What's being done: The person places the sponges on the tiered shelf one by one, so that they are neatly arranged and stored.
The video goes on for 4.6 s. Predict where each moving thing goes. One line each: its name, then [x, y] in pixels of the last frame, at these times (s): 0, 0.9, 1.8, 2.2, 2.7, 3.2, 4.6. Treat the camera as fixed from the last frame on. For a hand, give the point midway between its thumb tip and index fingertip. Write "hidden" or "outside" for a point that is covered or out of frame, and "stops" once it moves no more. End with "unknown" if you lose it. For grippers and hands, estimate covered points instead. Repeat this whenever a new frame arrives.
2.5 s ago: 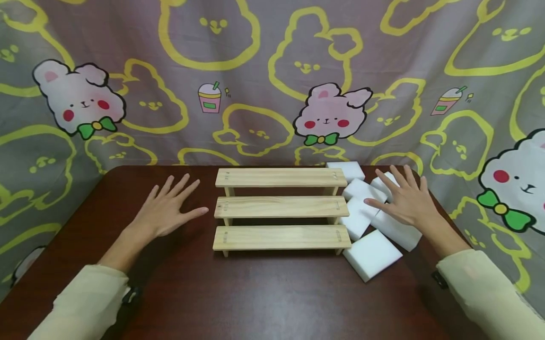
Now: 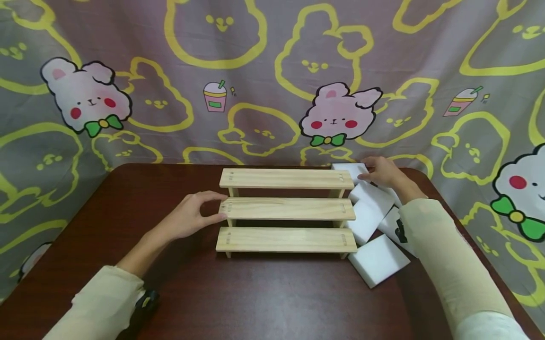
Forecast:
white rectangular sponge: [352, 172] [345, 169] [345, 163] [351, 159] [357, 158] [360, 160] [362, 155]
right hand: [360, 170] [352, 169] [353, 164] [359, 161] [365, 159] [371, 162] [375, 155]

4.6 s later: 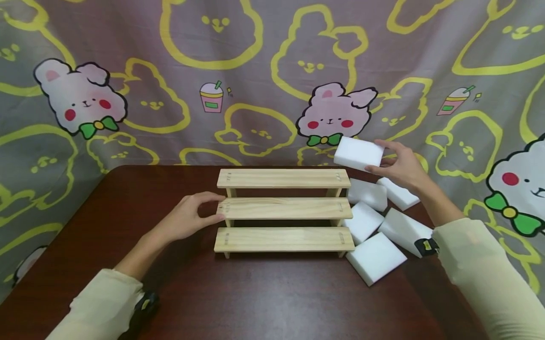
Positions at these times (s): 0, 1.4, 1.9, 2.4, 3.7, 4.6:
white rectangular sponge: [359, 154] [319, 162] [305, 166] [295, 170] [262, 168] [259, 170]
right hand: [371, 155] [333, 163] [320, 167] [308, 169] [274, 170] [269, 172]

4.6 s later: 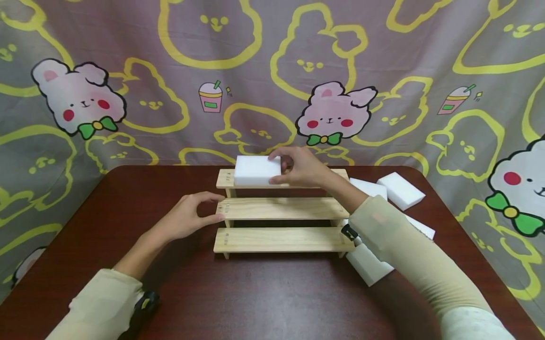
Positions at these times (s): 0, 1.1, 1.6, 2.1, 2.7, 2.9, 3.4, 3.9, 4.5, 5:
right hand: [269, 172] [270, 172] [285, 170] [313, 165] [350, 164] [358, 167] [371, 180] [376, 189] [377, 194] [377, 198]

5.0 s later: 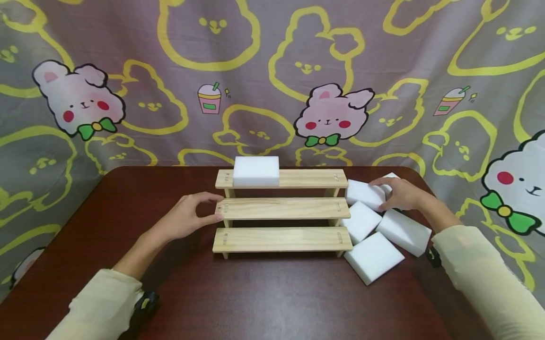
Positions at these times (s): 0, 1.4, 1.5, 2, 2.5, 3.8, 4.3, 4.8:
white rectangular sponge: [366, 195] [363, 169] [362, 166] [353, 160] [342, 160] [321, 168] [315, 168] [315, 171]
right hand: [374, 197] [374, 173] [373, 171] [365, 165] [356, 166] [335, 172] [330, 172] [329, 173]

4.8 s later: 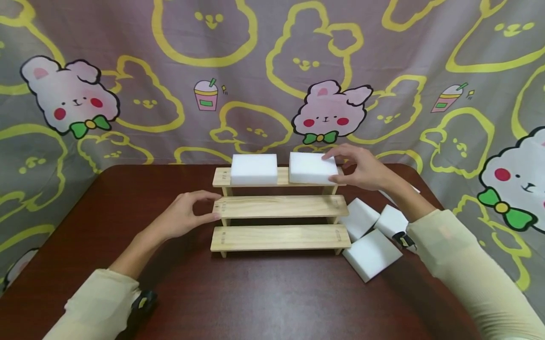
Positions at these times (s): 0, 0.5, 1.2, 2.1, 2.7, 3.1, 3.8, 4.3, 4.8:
right hand: [327, 170] [325, 171] [325, 171] [333, 167] [364, 172] [384, 177] [400, 190] stops

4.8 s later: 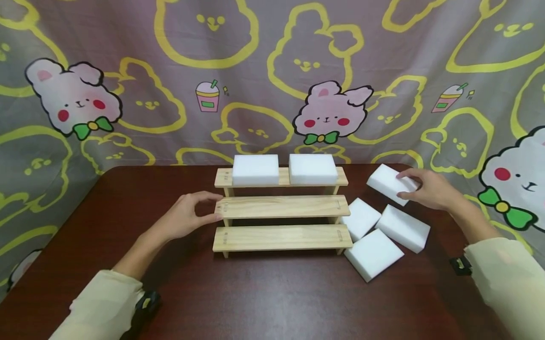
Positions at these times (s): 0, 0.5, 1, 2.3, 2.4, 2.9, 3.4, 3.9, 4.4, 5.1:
white rectangular sponge: [392, 184] [384, 186] [383, 195] [348, 213] [344, 211] [320, 209] [286, 209] [265, 208] [255, 208] [256, 209]
right hand: [398, 188] [392, 190] [392, 201] [355, 213] [352, 213] [329, 214] [295, 214] [274, 213] [264, 213] [267, 214]

